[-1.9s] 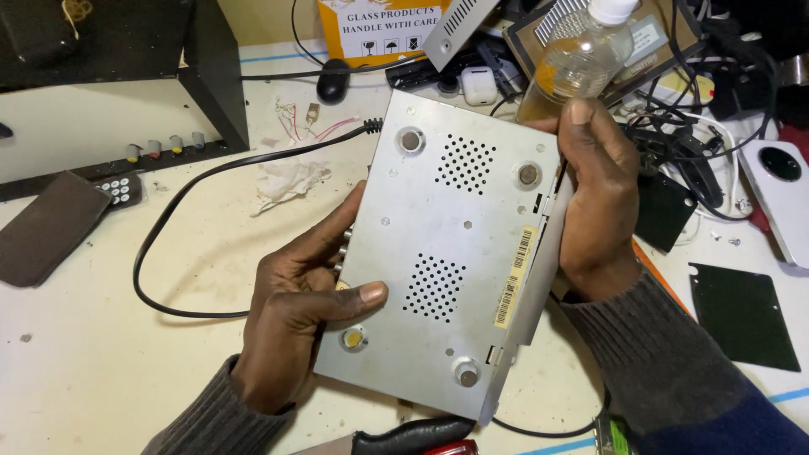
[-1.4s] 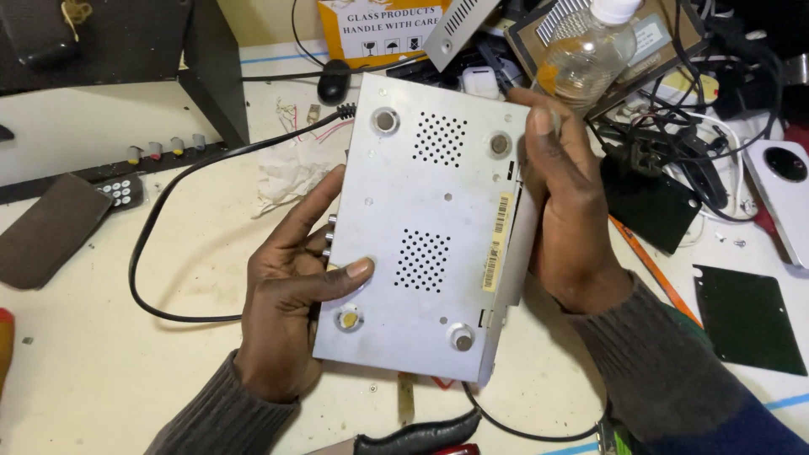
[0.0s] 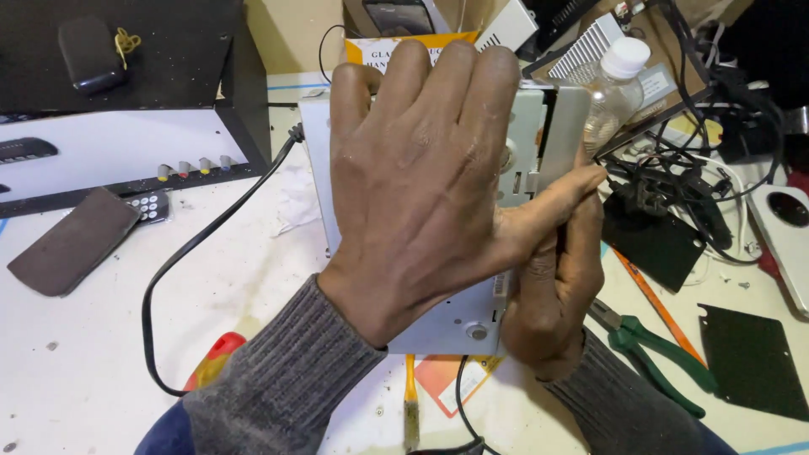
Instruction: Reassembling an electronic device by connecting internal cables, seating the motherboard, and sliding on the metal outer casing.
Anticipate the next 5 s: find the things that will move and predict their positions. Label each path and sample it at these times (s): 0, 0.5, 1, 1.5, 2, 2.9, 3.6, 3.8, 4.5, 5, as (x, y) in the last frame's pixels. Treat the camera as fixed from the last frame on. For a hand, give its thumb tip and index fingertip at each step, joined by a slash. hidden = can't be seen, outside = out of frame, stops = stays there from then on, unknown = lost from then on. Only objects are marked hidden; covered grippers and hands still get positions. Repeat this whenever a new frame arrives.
silver set-top box chassis with circuit boards: (445, 221) (439, 225) (451, 231) (460, 230) (457, 228) (350, 153) (339, 190) (321, 213) (341, 231) (357, 227)
left hand: (611, 166)/(491, 100) (587, 142)/(514, 19) (569, 180)/(524, 53) (574, 237)/(482, 136) (567, 228)/(531, 49) (321, 42)/(293, 13) (270, 116)/(229, 80) (250, 149)/(260, 134) (263, 166)/(252, 159) (283, 174)/(259, 183)
right hand: (548, 223)/(579, 149) (539, 246)/(549, 191) (577, 195)/(592, 95) (555, 188)/(525, 142) (562, 180)/(516, 161) (457, 264)/(464, 169) (462, 301)/(417, 279) (380, 334)/(387, 278) (396, 314)/(411, 240) (408, 307)/(406, 244)

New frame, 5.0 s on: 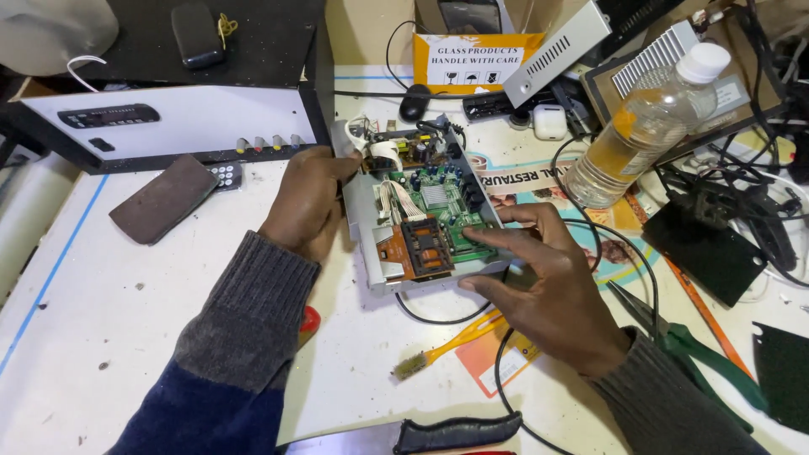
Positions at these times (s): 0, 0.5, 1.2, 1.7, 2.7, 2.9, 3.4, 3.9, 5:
left hand: (359, 154)/(340, 160) (352, 166)/(380, 91) (380, 192)/(390, 162) (374, 194)/(395, 159) (392, 198)/(393, 170) (392, 198)/(392, 174) (379, 196)/(384, 183) (394, 192)/(387, 157) (413, 173)/(422, 154)
right hand: (465, 287)/(468, 228) (476, 279)/(471, 243) (475, 277)/(471, 243) (401, 253)/(400, 180) (417, 255)/(401, 230) stops

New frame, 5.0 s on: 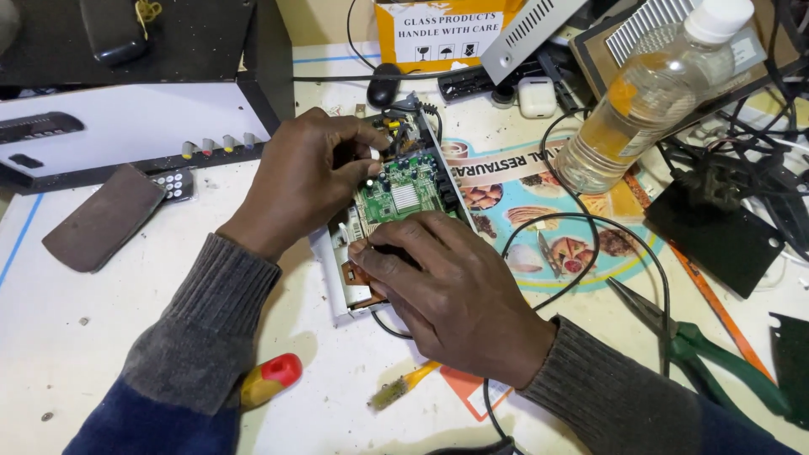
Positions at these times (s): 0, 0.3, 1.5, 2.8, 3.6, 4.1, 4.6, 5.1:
silver set-top box chassis with circuit boards: (392, 209) (394, 209) (396, 210) (351, 231) stops
screwdriver with translucent red handle: hidden hidden hidden outside (348, 406) (332, 386) stops
red and yellow screwdriver: (268, 382) (268, 382) (268, 382) (268, 382) (268, 382) (268, 382) (268, 382) (231, 365)
left hand: (380, 170)/(388, 146) (379, 161)/(388, 144) (371, 166)/(380, 169) (203, 127)/(214, 129) outside outside/(82, 449) outside/(104, 451) outside
right hand: (385, 275)/(353, 250) (383, 274)/(354, 248) (388, 276)/(355, 251) outside/(368, 441) (382, 430)/(370, 404) (362, 402)/(331, 378) (357, 397)/(329, 376) (363, 396)/(340, 379)

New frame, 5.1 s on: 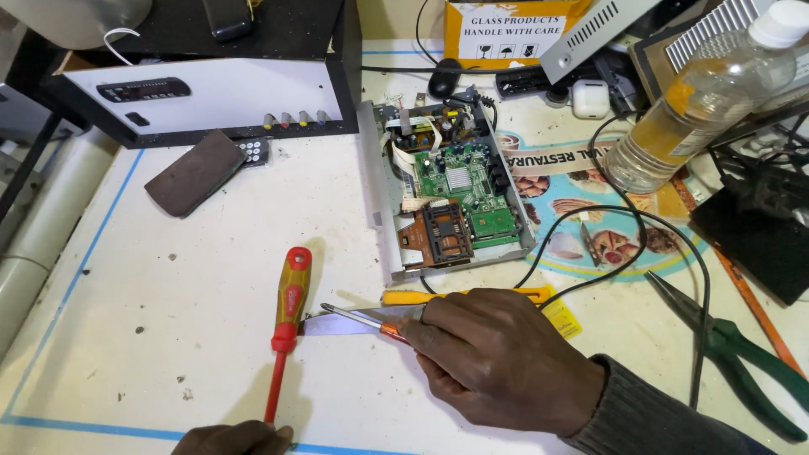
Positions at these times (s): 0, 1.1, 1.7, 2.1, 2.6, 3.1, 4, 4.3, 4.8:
silver set-top box chassis with circuit boards: (446, 187) (446, 187) (446, 187) (446, 187) (446, 187) (452, 189) (442, 161) (439, 159) (457, 178)
screwdriver with translucent red handle: (394, 331) (588, 368) (545, 375) (542, 378) (548, 372) (571, 369) (623, 373) (615, 371) (613, 368)
red and yellow screwdriver: (287, 322) (291, 266) stops
small metal screw: hidden (476, 239) (458, 262) (453, 264) (472, 252) (507, 256) (566, 241) (557, 243) (552, 247)
left hand: (283, 443)/(268, 442) (454, 255)/(455, 219) (447, 273)/(456, 225) (447, 278)/(458, 225) (409, 244)/(437, 194) (404, 265)/(427, 240) (371, 230)/(369, 173) (371, 232)/(370, 179) (416, 259)/(413, 208)
right hand: (421, 348)/(403, 329) (584, 393)/(605, 337) (546, 416)/(560, 358) (546, 414)/(568, 367) (547, 408)/(567, 364) (578, 414)/(591, 366) (623, 435)/(636, 379) (618, 426)/(633, 373) (612, 420)/(629, 368)

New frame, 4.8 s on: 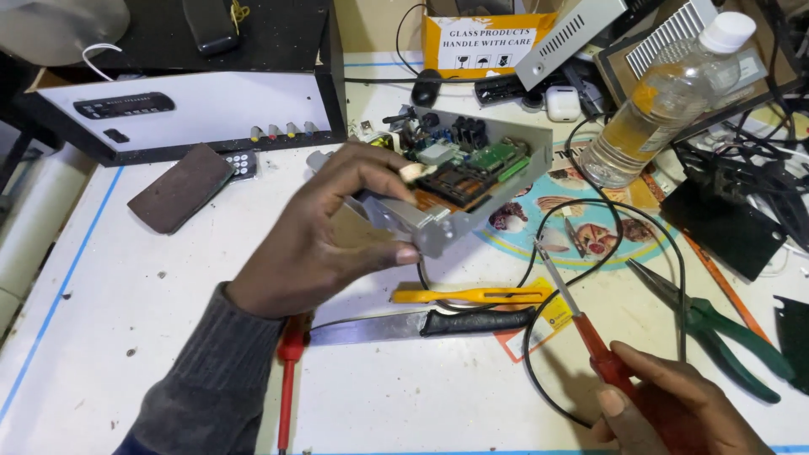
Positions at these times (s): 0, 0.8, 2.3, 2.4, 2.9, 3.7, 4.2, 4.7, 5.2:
silver set-top box chassis with circuit boards: (449, 177) (424, 180) stops
screwdriver with translucent red handle: (600, 351) (531, 360) (521, 365) (521, 367) stops
red and yellow screwdriver: (291, 348) (291, 348) (295, 305) (292, 292) (278, 291) stops
small metal screw: (536, 241) (444, 272) hidden hidden hidden hidden hidden hidden hidden
left hand: (415, 256)/(408, 208) (438, 267)/(462, 260) (312, 319)/(281, 274) (304, 304)/(278, 260) (77, 384)/(83, 348) (232, 318)/(231, 302) (63, 332)/(19, 309) (123, 302)/(120, 299) (204, 351)/(200, 330)
right hand: (604, 400)/(615, 350) (538, 403)/(550, 353) (531, 409)/(534, 361) (530, 410)/(532, 362) (531, 416)/(536, 369) (529, 413)/(535, 365) (536, 420)/(537, 373) (531, 413)/(536, 367) (533, 415)/(541, 366)

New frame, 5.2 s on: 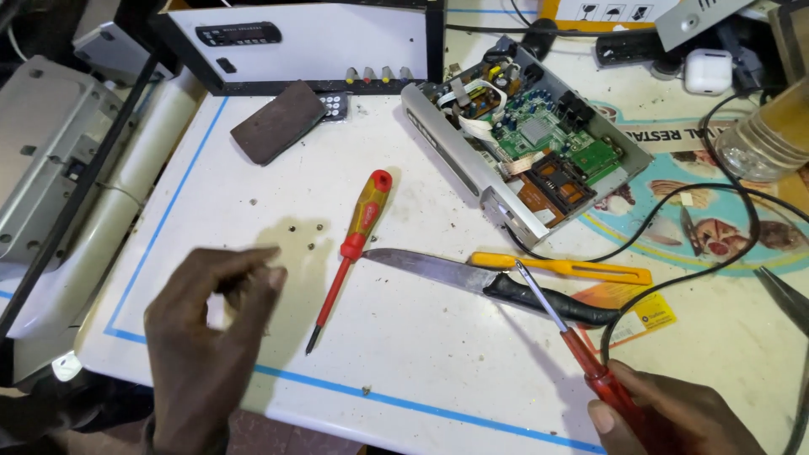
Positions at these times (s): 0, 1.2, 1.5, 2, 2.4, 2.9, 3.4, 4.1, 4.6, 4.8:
silver set-top box chassis with circuit boards: (523, 142) (523, 142) (523, 142) (523, 142) (525, 137) (541, 144) (512, 168) (552, 184) (515, 159) (531, 159)
screwdriver with translucent red handle: (589, 364) (572, 369) (566, 370) (569, 368) (678, 361) outside outside outside (745, 178) (668, 217)
left hand: (284, 277)/(282, 257) (291, 265)/(279, 230) (256, 358)/(260, 316) (288, 261)/(304, 245) (546, 254)/(551, 179) (533, 188)/(485, 198) (440, 121)/(434, 121) (462, 129)/(434, 145) (448, 136)/(423, 152) (468, 145)/(444, 161)
right hand: (592, 409)/(610, 362) (581, 414)/(595, 368) (578, 422)/(590, 372) (576, 415)/(588, 370) (673, 410)/(702, 372) (726, 299)/(714, 299) (714, 191)/(682, 149) (797, 228)/(759, 196) (668, 218)/(640, 219) (614, 250)/(616, 265)

